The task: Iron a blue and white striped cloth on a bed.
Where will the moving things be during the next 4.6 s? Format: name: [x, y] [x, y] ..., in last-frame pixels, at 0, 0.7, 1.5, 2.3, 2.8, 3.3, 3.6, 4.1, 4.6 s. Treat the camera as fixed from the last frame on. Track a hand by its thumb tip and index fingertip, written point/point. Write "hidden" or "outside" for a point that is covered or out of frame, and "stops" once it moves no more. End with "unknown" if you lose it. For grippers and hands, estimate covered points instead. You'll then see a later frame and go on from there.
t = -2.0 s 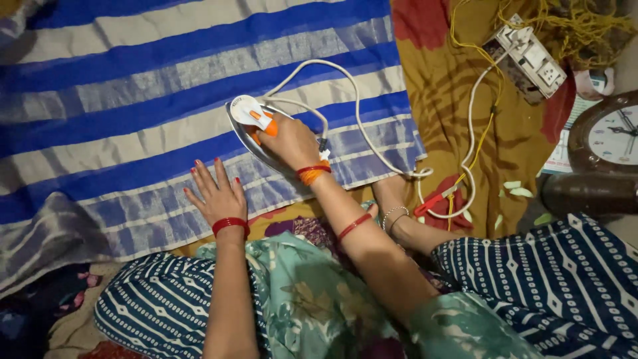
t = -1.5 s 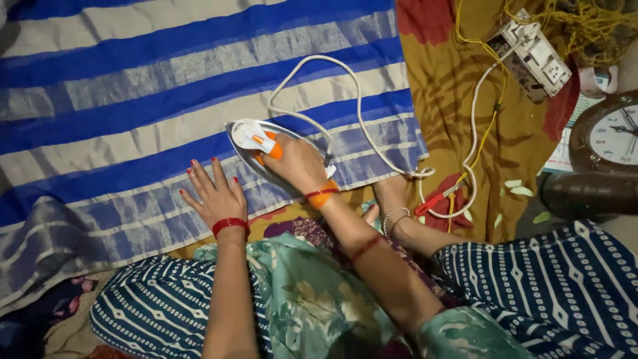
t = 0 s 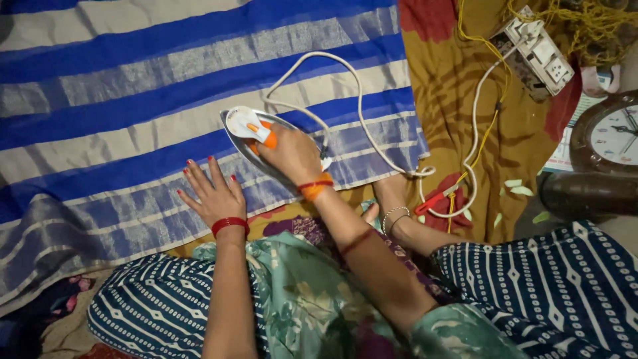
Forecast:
orange and white electric iron: [267, 144] [248, 162] [181, 159] [129, 178] [78, 115] [117, 146] [63, 87] [140, 128] [116, 75]
left hand: [231, 179]/[210, 157] [173, 182]/[120, 144] [113, 167]/[83, 135] [97, 164]/[76, 141] [121, 159]/[69, 139] [116, 161]/[67, 144] [129, 154]/[79, 131] [128, 156]/[76, 134] [129, 149]/[78, 128]
right hand: [257, 143]/[263, 127] [242, 171]/[248, 150] [184, 157]/[191, 140] [121, 177]/[141, 158] [49, 108]/[75, 90] [99, 141]/[122, 128] [25, 72]/[47, 55] [120, 118]/[145, 105] [90, 62]/[111, 46]

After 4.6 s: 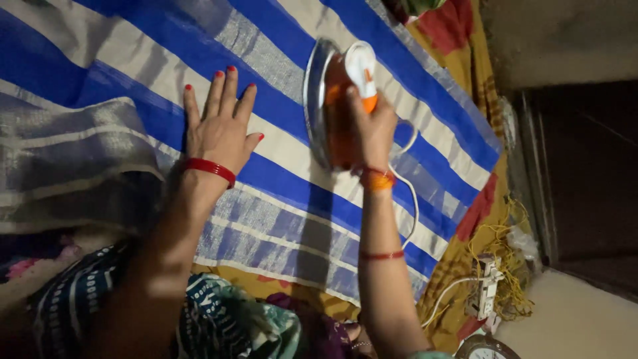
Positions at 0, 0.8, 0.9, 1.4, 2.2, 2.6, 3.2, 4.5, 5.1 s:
orange and white electric iron: [342, 106] [353, 180] [355, 183] [380, 134] [382, 167] [407, 125] [379, 186] [343, 186] [347, 145]
left hand: [262, 136]/[251, 83] [258, 141]/[248, 91] [257, 144]/[249, 96] [258, 145]/[248, 98] [259, 149]/[251, 105] [261, 155]/[253, 110] [262, 146]/[257, 101] [253, 150]/[250, 92] [256, 150]/[253, 93]
right hand: [352, 90]/[359, 90] [364, 171]/[370, 172] [365, 175]/[371, 175] [394, 118]/[399, 120] [396, 157]/[399, 162] [425, 108]/[425, 118] [392, 176]/[395, 176] [352, 179]/[361, 185] [357, 132]/[367, 137]

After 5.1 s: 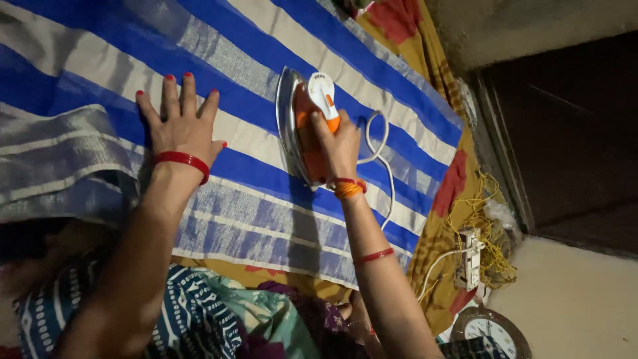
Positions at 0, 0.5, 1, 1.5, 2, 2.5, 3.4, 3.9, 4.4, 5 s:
orange and white electric iron: [309, 128] [283, 156] [273, 112] [252, 158] [255, 137] [293, 205] [345, 234] [349, 221] [348, 246] [353, 227]
left hand: [224, 145]/[213, 90] [207, 127]/[184, 67] [205, 115]/[186, 70] [187, 107]/[186, 72] [204, 114]/[201, 88] [294, 188]/[286, 151] [344, 221]/[355, 197] [351, 208]/[364, 182] [348, 234]/[361, 208] [263, 202]/[253, 178]
right hand: [316, 114]/[327, 119] [290, 152]/[304, 153] [274, 101]/[289, 102] [255, 157]/[274, 155] [256, 133]/[266, 124] [339, 199]/[341, 191] [395, 228]/[388, 237] [392, 235]/[386, 244] [391, 234]/[383, 244] [353, 210]/[354, 201]

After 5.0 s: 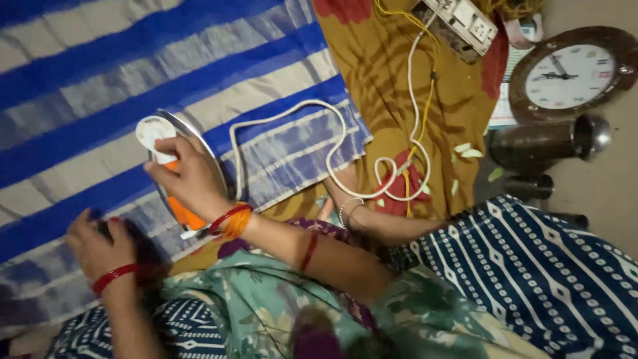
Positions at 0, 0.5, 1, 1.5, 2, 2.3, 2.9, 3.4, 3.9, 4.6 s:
orange and white electric iron: [182, 173] [134, 150] [139, 169] [115, 196] [121, 209] [110, 207] [70, 223] [34, 220] outside outside
left hand: [112, 219]/[87, 210] [125, 220]/[72, 218] [126, 220]/[57, 211] [125, 220]/[57, 210] [125, 221]/[59, 213] [120, 232]/[48, 214] [97, 240]/outside outside outside outside
right hand: [146, 168]/[158, 148] [118, 172]/[97, 141] [124, 169]/[143, 150] [97, 201]/[118, 172] [108, 219]/[117, 189] [99, 213]/[103, 187] [60, 220]/[43, 197] [46, 216]/[31, 200] outside outside

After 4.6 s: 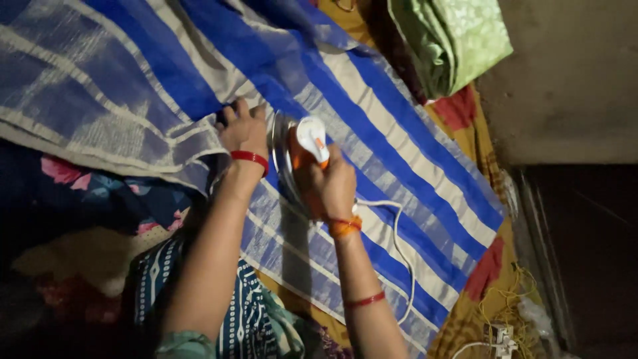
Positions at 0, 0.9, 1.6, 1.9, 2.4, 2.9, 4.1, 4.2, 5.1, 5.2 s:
orange and white electric iron: [303, 166] [309, 156] [331, 127] [332, 141] [325, 204] [331, 242] [490, 318] [504, 337] [462, 232] [465, 223]
left hand: [255, 119]/[258, 106] [264, 132]/[269, 106] [281, 149]/[290, 118] [291, 155]/[292, 118] [291, 161]/[293, 123] [287, 217]/[300, 178] [352, 271]/[362, 242] [371, 277]/[382, 246] [377, 273]/[386, 246] [378, 272]/[387, 245]
right hand: [316, 163]/[325, 152] [313, 152]/[325, 147] [340, 114]/[350, 120] [341, 129]/[351, 136] [329, 201]/[341, 200] [334, 239]/[347, 230] [491, 317]/[498, 311] [511, 330]/[515, 329] [473, 228]/[474, 226] [477, 218]/[476, 219]

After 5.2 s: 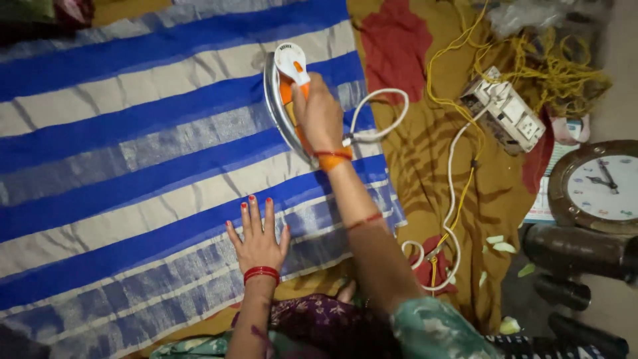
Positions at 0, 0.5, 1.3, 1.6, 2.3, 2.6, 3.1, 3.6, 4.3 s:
orange and white electric iron: [295, 101] [338, 142] [339, 122] [336, 123] [330, 127] [322, 130] [324, 135] [317, 129] [303, 132]
left hand: [285, 226]/[267, 198] [285, 232]/[268, 204] [283, 232]/[267, 204] [282, 233]/[266, 205] [282, 234]/[266, 205] [282, 234]/[265, 205] [263, 177]/[245, 148] stops
right hand: [295, 83]/[305, 77] [338, 125]/[353, 125] [341, 104]/[360, 102] [335, 109]/[352, 101] [329, 114]/[347, 109] [323, 116]/[343, 111] [321, 128]/[343, 117] [313, 120]/[336, 114] [297, 127]/[319, 115]

